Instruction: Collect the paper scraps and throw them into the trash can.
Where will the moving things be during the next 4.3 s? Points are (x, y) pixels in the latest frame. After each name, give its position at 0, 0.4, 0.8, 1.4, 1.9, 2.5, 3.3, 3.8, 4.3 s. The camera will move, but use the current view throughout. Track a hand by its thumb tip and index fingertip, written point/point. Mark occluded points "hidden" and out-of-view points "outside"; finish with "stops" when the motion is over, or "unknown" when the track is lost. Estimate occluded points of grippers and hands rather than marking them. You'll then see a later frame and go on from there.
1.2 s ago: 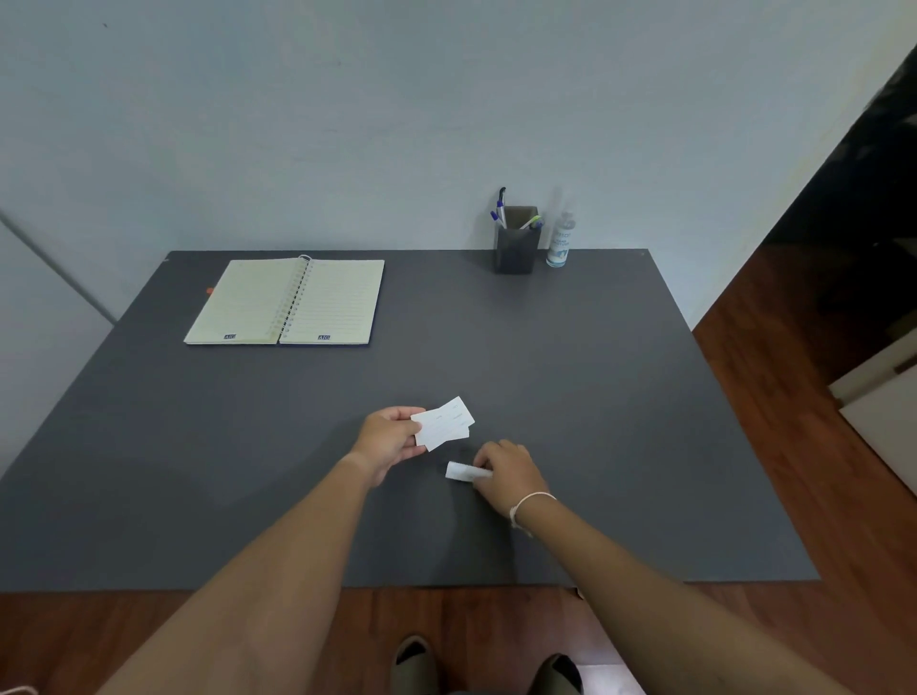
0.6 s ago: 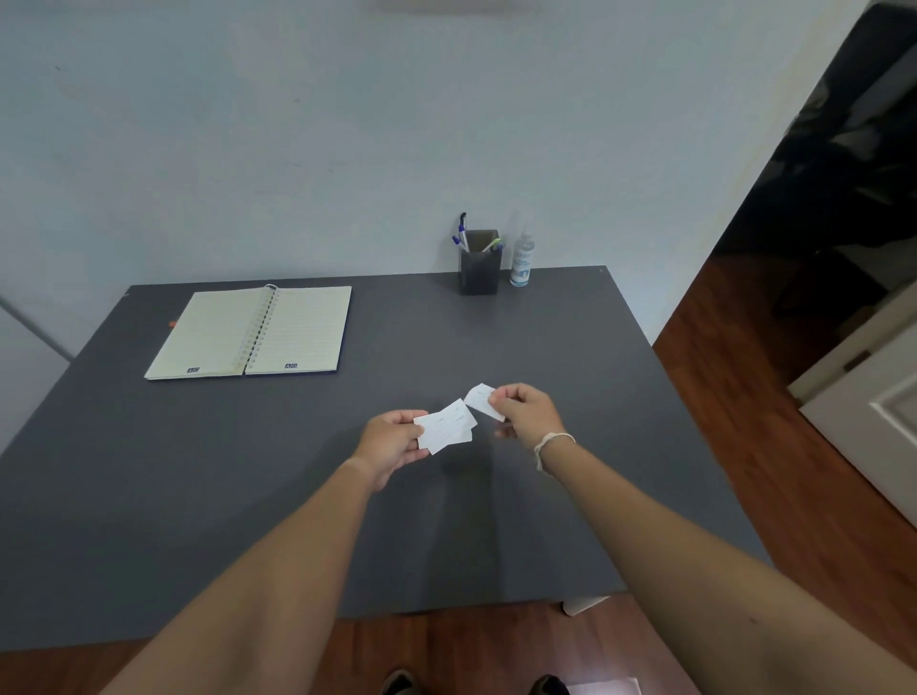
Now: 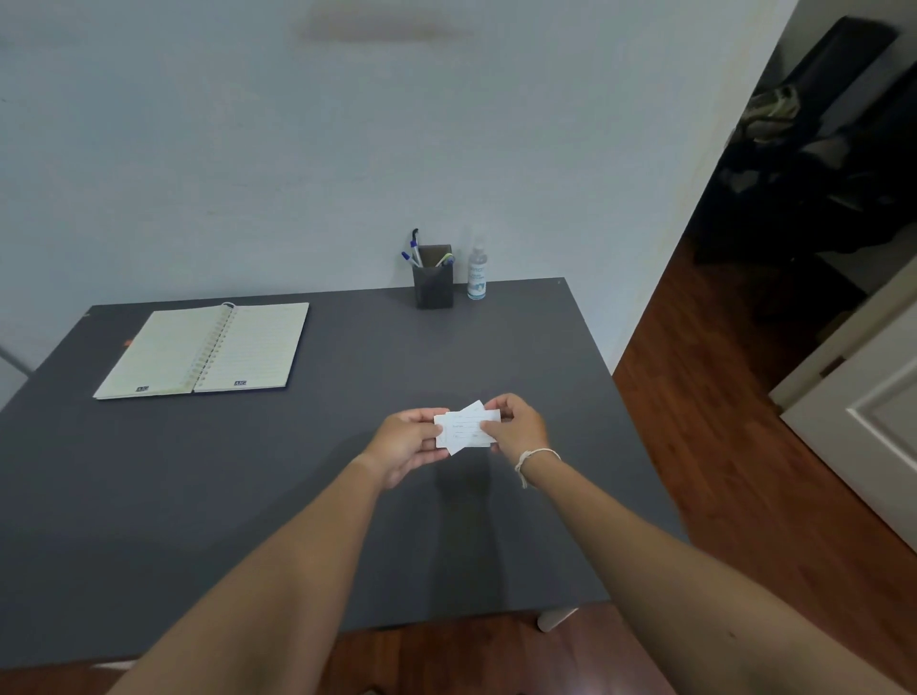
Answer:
small stack of white paper scraps: (461, 428) (530, 430) (556, 427) (566, 398) (591, 381) (649, 371) (621, 391) (598, 409) (596, 406)
left hand: (441, 430)/(451, 416) (507, 427)/(518, 415) (536, 417)/(545, 405) (548, 388)/(558, 376) (571, 373)/(578, 361) (618, 361)/(618, 349) (603, 367)/(587, 345) stops
right hand: (487, 426)/(486, 413) (546, 430)/(541, 401) (570, 425)/(571, 401) (575, 397)/(581, 387) (597, 383)/(598, 370) (656, 379)/(653, 365) (629, 392)/(623, 385) (604, 407)/(600, 403) (599, 404)/(597, 399)

